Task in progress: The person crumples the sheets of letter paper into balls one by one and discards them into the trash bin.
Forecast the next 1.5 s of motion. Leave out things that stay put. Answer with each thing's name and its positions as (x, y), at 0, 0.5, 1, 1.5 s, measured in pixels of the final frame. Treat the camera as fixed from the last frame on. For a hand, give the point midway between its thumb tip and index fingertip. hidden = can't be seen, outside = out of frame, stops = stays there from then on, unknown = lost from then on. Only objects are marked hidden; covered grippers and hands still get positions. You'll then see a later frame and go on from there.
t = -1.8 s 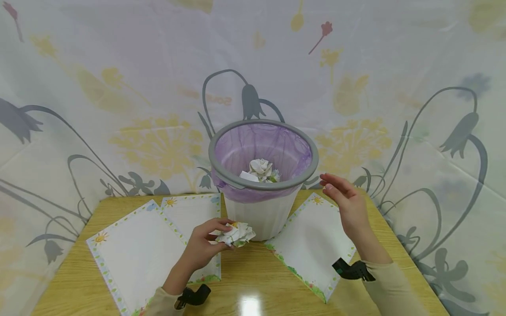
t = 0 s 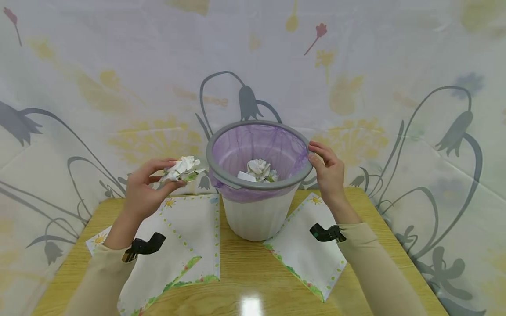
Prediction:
crumpled letter paper ball: (183, 170) (188, 156) (210, 145) (237, 138)
left hand: (182, 176) (190, 160) (213, 148) (238, 139)

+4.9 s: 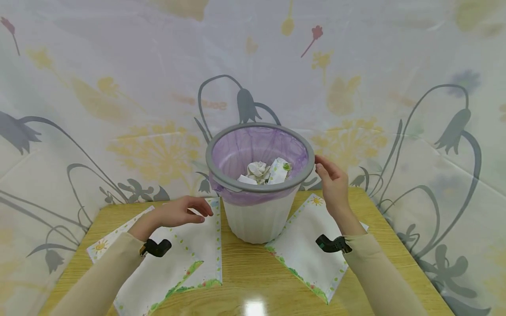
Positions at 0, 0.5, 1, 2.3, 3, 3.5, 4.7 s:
left hand: (212, 216) (231, 232) (256, 250) (285, 249) (300, 244) (302, 241) (307, 236)
right hand: (318, 160) (327, 189) (342, 215) (341, 235) (337, 237) (333, 230) (322, 236)

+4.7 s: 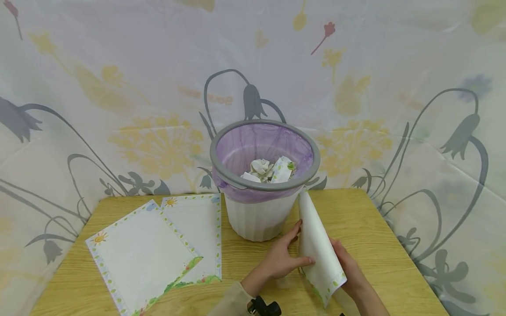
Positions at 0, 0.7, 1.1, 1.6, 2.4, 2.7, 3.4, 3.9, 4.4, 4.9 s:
letter paper with colorful border: (319, 248) (314, 240) (312, 238) (310, 233) (315, 229) (316, 230) (315, 230) (316, 234) (314, 236) (316, 230)
left hand: (309, 236) (305, 237) (305, 233) (302, 232) (305, 238) (303, 235) (300, 235) (298, 232) (301, 231) (300, 236)
right hand: (324, 237) (314, 237) (318, 234) (321, 230) (324, 231) (327, 236) (329, 235) (329, 232) (327, 242) (335, 228)

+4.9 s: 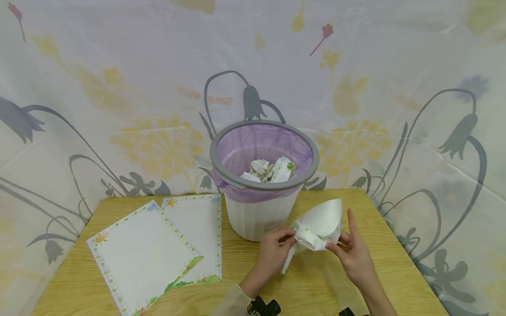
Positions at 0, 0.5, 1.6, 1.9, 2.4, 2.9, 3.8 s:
letter paper with colorful border: (315, 230) (310, 229) (311, 229) (312, 230) (307, 235) (304, 231) (309, 238)
left hand: (300, 235) (299, 228) (301, 231) (307, 245) (304, 248) (303, 239) (307, 237)
right hand: (334, 227) (319, 237) (322, 228) (326, 226) (319, 231) (307, 239) (320, 237)

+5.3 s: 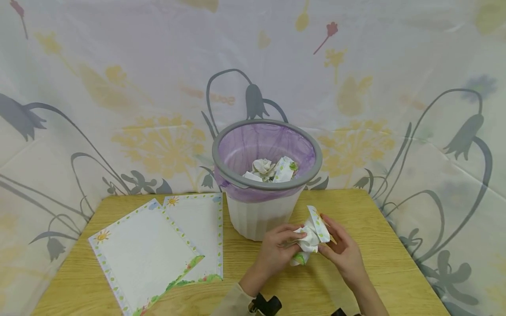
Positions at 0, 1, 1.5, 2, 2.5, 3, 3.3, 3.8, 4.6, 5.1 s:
letter paper with colorful border: (311, 235) (306, 238) (302, 236) (301, 248) (297, 248) (300, 251) (300, 249) (302, 244) (294, 241) (293, 239)
left hand: (306, 240) (306, 237) (306, 233) (303, 234) (303, 236) (306, 240) (309, 242) (304, 233) (293, 225) (294, 225)
right hand: (322, 230) (310, 239) (311, 238) (313, 247) (312, 246) (312, 242) (313, 239) (313, 239) (302, 246) (300, 245)

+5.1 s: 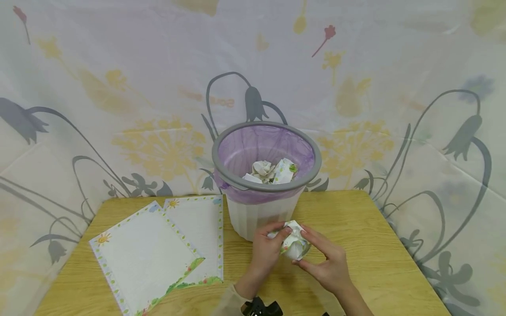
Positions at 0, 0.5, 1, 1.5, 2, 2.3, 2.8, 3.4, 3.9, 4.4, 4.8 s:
left hand: (294, 226) (303, 236) (301, 240) (287, 225) (293, 241) (297, 247) (292, 244) (297, 240) (288, 233) stops
right hand: (300, 246) (308, 242) (303, 244) (312, 240) (313, 235) (308, 239) (298, 238) (302, 236) (302, 239) (301, 246) (299, 246)

